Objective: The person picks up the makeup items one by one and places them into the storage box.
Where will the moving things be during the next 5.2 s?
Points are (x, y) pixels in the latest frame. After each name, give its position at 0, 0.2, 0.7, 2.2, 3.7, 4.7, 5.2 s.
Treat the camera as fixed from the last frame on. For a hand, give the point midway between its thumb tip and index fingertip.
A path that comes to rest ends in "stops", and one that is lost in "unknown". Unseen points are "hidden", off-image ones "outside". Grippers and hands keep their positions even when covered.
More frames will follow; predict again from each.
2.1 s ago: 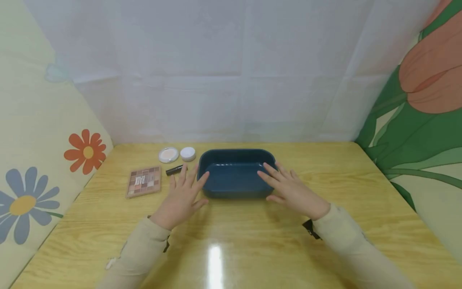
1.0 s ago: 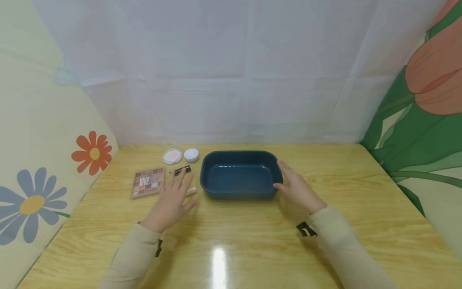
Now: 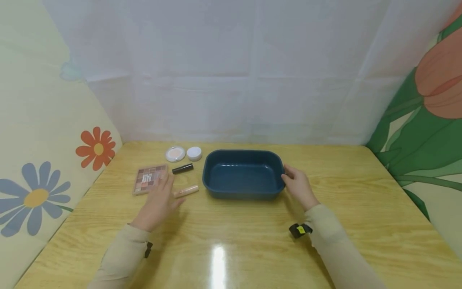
left hand: (178, 188) (176, 186) (165, 181) (150, 182) (153, 187) (148, 182) (145, 182)

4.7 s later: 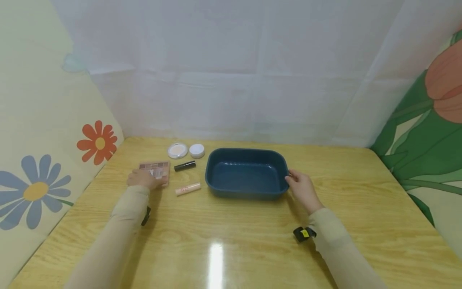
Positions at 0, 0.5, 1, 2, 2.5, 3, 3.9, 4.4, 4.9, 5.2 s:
pink eyeshadow palette: (154, 175) (154, 175) (154, 175) (156, 175) (160, 175) (166, 175) (175, 177) (181, 177) (187, 177) (191, 178)
left hand: (150, 179) (146, 179) (142, 177) (139, 176) (142, 175) (150, 176) (157, 178) (164, 179) (170, 178) (174, 179)

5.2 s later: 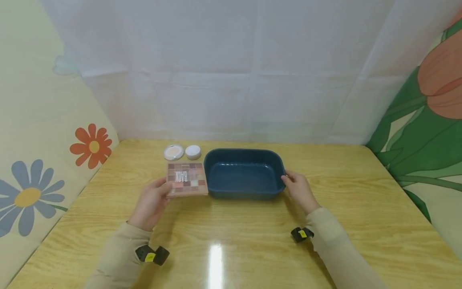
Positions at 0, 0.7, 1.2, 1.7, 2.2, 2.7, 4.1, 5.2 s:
pink eyeshadow palette: (187, 179) (196, 178) (201, 177) (205, 177) (208, 175) (213, 174) (223, 172) (230, 172)
left hand: (170, 181) (179, 178) (186, 176) (190, 175) (196, 174) (201, 172) (213, 169) (221, 169)

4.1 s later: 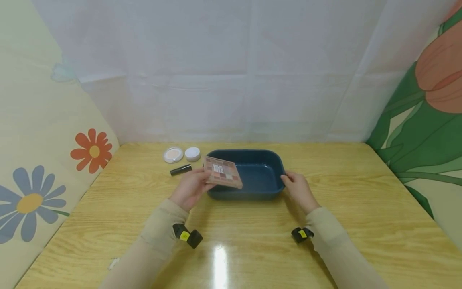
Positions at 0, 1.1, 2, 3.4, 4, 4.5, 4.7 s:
pink eyeshadow palette: (222, 173) (229, 172) (236, 174) (244, 175) (248, 175) stops
left hand: (212, 170) (220, 170) (228, 172) (239, 172) (245, 174) (248, 177) (250, 178)

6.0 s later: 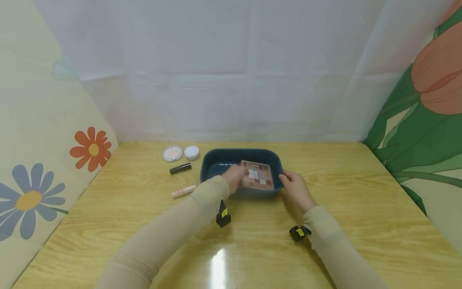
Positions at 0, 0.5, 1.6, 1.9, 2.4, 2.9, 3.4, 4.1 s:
left hand: (249, 172) (249, 174) (223, 159) (217, 159) (206, 157) (199, 157) (193, 155) (183, 154)

